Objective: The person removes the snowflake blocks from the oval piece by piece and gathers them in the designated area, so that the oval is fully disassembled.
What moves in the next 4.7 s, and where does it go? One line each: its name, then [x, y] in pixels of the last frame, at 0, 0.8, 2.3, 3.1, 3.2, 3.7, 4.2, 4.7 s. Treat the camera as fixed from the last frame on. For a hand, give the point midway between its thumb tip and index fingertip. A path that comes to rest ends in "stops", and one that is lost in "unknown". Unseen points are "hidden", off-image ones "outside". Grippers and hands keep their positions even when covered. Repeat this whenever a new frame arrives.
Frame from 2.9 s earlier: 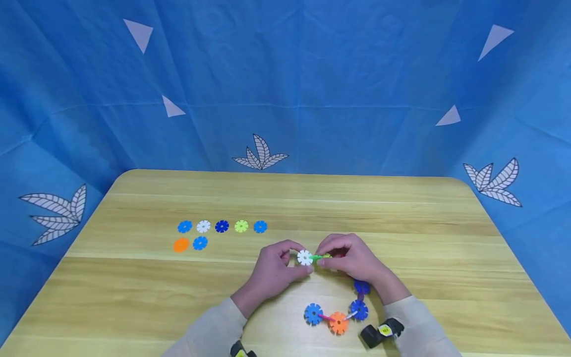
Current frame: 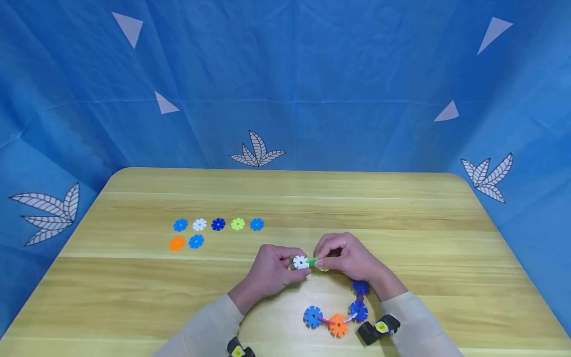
white snowflake block: [301, 262] [301, 264] [251, 241] [219, 240] stops
lime yellow snowflake block: hidden [324, 270] [327, 267] hidden hidden hidden hidden [326, 254]
left hand: [312, 264] [311, 265] [261, 240] [230, 237] [229, 238] [226, 240] [222, 240] [231, 245]

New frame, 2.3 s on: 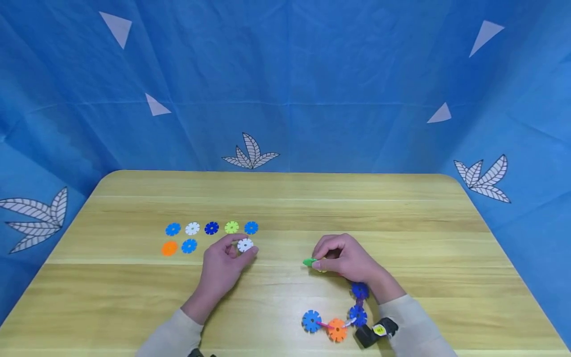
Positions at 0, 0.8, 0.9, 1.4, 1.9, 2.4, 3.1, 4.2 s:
white snowflake block: [245, 245] [213, 244] stops
green snowflake block: [310, 262] [309, 261] [310, 261] [310, 261] [309, 259] [310, 256] [302, 260] [298, 258]
lime yellow snowflake block: [322, 270] hidden hidden hidden hidden [321, 257] [312, 260] [309, 260]
multicolored chain of snowflake blocks: [357, 316] [358, 316] [357, 316] [357, 315] [357, 315] [356, 312] [357, 306] [355, 304]
left hand: [256, 243] [224, 241] [223, 242] [220, 243] [216, 244] [225, 249] [269, 252] [302, 261]

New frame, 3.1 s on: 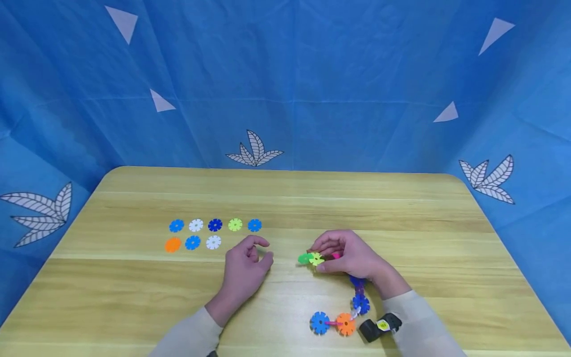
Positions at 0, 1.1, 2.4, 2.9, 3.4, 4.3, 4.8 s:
green snowflake block: [305, 258] [302, 256] [301, 256] [301, 255] [286, 249] [262, 247] [243, 243]
left hand: [273, 250] [306, 259] [302, 261] [303, 261] [296, 255] [269, 248] [248, 244]

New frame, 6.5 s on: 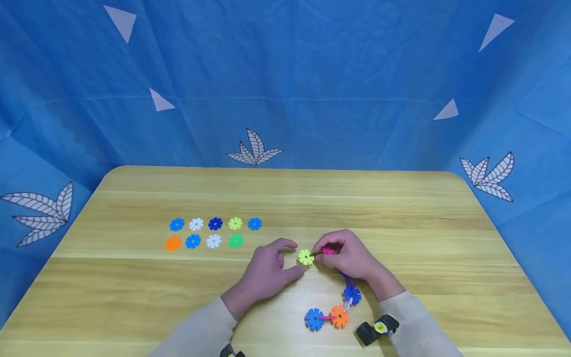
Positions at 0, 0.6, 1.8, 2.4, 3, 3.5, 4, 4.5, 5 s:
lime yellow snowflake block: [306, 257] [307, 257] [303, 262] [286, 257] [271, 246] [258, 241] stops
left hand: [302, 257] [314, 259] [311, 264] [295, 259] [278, 248] [264, 241] [260, 240] [261, 240] [276, 250]

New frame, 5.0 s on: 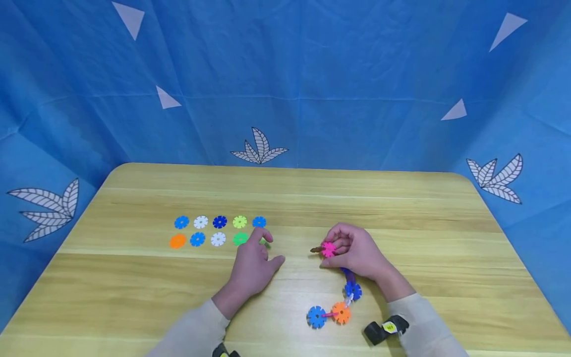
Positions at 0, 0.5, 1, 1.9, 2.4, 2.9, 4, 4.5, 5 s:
brown snowflake block: [317, 250] [314, 255] [312, 253] [296, 251] [270, 252] [236, 256] [176, 257] stops
left hand: [280, 249] [316, 257] [316, 256] [298, 256] [273, 257] [239, 260] [182, 259] stops

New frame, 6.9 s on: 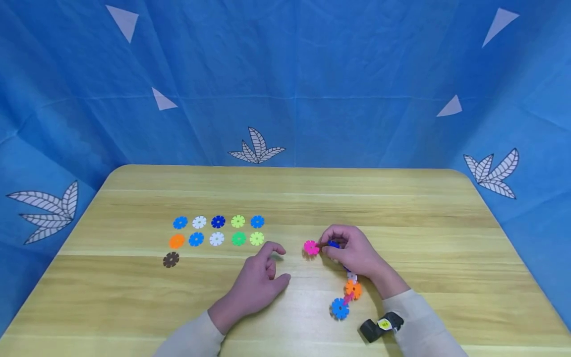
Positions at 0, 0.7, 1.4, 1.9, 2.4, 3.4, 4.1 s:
pink snowflake block: [310, 247] [311, 250] [311, 252] [302, 253] [286, 253] [235, 256] [203, 258]
left hand: [289, 264] [314, 252] [318, 254] [310, 253] [293, 255] [244, 256] [212, 255]

